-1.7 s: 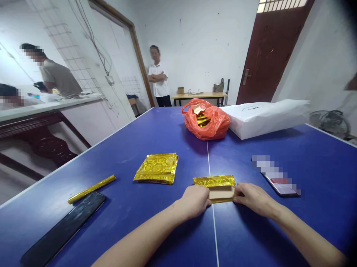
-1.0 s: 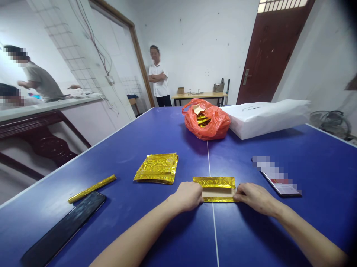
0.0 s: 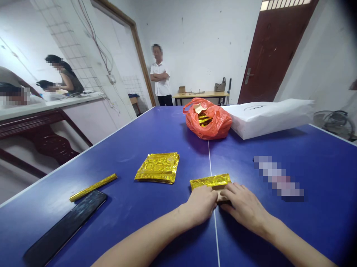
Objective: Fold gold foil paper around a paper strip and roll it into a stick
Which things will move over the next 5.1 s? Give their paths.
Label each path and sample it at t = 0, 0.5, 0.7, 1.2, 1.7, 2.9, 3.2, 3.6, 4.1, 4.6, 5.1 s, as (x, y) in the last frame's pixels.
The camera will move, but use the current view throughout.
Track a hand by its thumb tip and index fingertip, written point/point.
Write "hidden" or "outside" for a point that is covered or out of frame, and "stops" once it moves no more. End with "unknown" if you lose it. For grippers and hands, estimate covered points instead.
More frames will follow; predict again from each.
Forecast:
gold foil sheet with brown paper backing: (213, 186) (217, 191) (217, 191) (217, 192) (217, 190) (216, 188) (215, 189) (215, 189) (215, 192) stops
left hand: (217, 203)/(214, 203) (213, 203)/(211, 204) (210, 203)/(208, 204) (202, 198)/(204, 199) (211, 208)/(211, 205) (215, 201)/(213, 204) (214, 201)/(213, 204) (214, 201)/(212, 203) (211, 205)/(210, 205) (207, 202)/(206, 203) (202, 200)/(202, 200)
right hand: (225, 203)/(222, 200) (228, 200)/(228, 205) (231, 200)/(231, 204) (231, 200)/(231, 204) (230, 198)/(230, 204) (227, 202)/(225, 201) (227, 200)/(227, 205) (227, 201)/(228, 207) (228, 203)/(228, 207) (228, 199)/(229, 205) (232, 197)/(232, 203)

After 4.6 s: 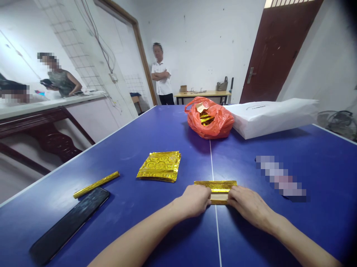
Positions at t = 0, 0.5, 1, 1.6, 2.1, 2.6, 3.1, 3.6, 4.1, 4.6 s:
left hand: (209, 201)/(208, 202) (204, 199)/(203, 199) (205, 199)/(207, 198) (214, 213)/(218, 207) (213, 214)/(212, 213) (206, 209)/(204, 214) (212, 203)/(210, 198) (215, 204)/(212, 206) (209, 207)/(206, 205) (202, 207)/(201, 204)
right hand: (230, 197)/(231, 204) (234, 196)/(234, 202) (236, 196)/(235, 202) (240, 198)/(235, 201) (227, 210)/(217, 210) (234, 198)/(231, 203) (236, 196)/(235, 201) (219, 202)/(221, 208) (231, 203)/(231, 209) (246, 205)/(244, 209)

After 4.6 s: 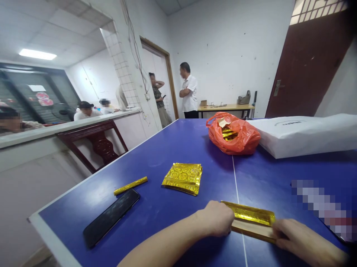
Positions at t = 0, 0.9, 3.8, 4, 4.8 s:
right hand: (282, 240)/(280, 245) (243, 231)/(241, 231) (270, 238)/(275, 243) (247, 237)/(241, 231) (259, 236)/(260, 245)

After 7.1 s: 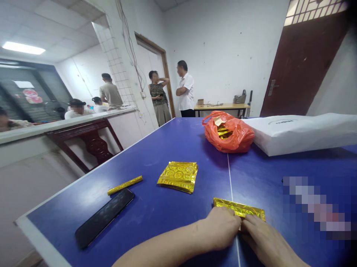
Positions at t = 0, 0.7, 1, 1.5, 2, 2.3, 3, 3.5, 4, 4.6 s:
gold foil sheet with brown paper backing: (240, 213) (240, 218) (241, 219) (239, 216) (239, 214) (240, 220) stops
left hand: (235, 230)/(233, 230) (218, 224)/(218, 224) (218, 224)/(219, 224) (221, 225)/(219, 224) (237, 232)/(234, 231) (231, 233)/(228, 231) (224, 235)/(220, 227) (234, 231)/(232, 232) (234, 233)/(231, 233) (222, 229)/(225, 232)
right hand: (245, 231)/(239, 234) (270, 236)/(266, 240) (279, 240)/(276, 243) (242, 229)/(242, 236) unknown

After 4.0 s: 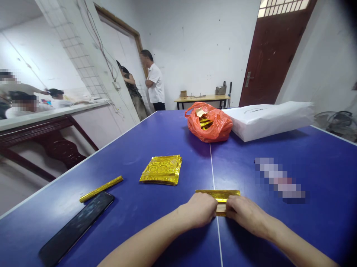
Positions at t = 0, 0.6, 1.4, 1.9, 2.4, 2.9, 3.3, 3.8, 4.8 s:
left hand: (213, 213)/(212, 214) (203, 212)/(206, 214) (213, 208)/(213, 208) (221, 211)/(220, 212) (215, 208)/(216, 211) (204, 204)/(208, 207) (204, 204)/(207, 207) (208, 208)/(210, 211) (229, 217)/(225, 213)
right hand: (229, 212)/(229, 217) (241, 212)/(238, 217) (240, 211)/(238, 218) (228, 214)/(228, 217) (236, 213)/(236, 220) (242, 215)/(241, 223) (238, 218)/(238, 218) (226, 210)/(225, 217) (233, 212)/(235, 221)

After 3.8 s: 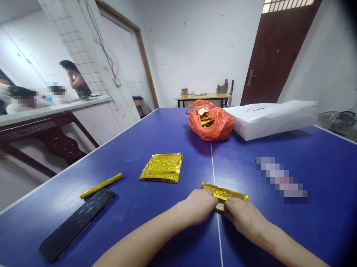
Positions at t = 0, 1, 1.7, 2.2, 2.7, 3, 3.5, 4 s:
gold foil sheet with brown paper backing: (223, 197) (223, 195) (218, 183) (218, 186) stops
left hand: (208, 207)/(211, 210) (230, 216)/(225, 212) (217, 194)/(216, 197) (211, 193)/(210, 195) (209, 191)/(210, 191) (212, 193)/(210, 196) (214, 204)/(214, 202) (218, 216)/(215, 197)
right hand: (227, 209)/(226, 216) (234, 211)/(236, 220) (223, 194)/(221, 196) (227, 192)/(227, 198) (228, 192)/(227, 196) (228, 192)/(227, 197) (220, 201)/(216, 200) (233, 200)/(229, 204)

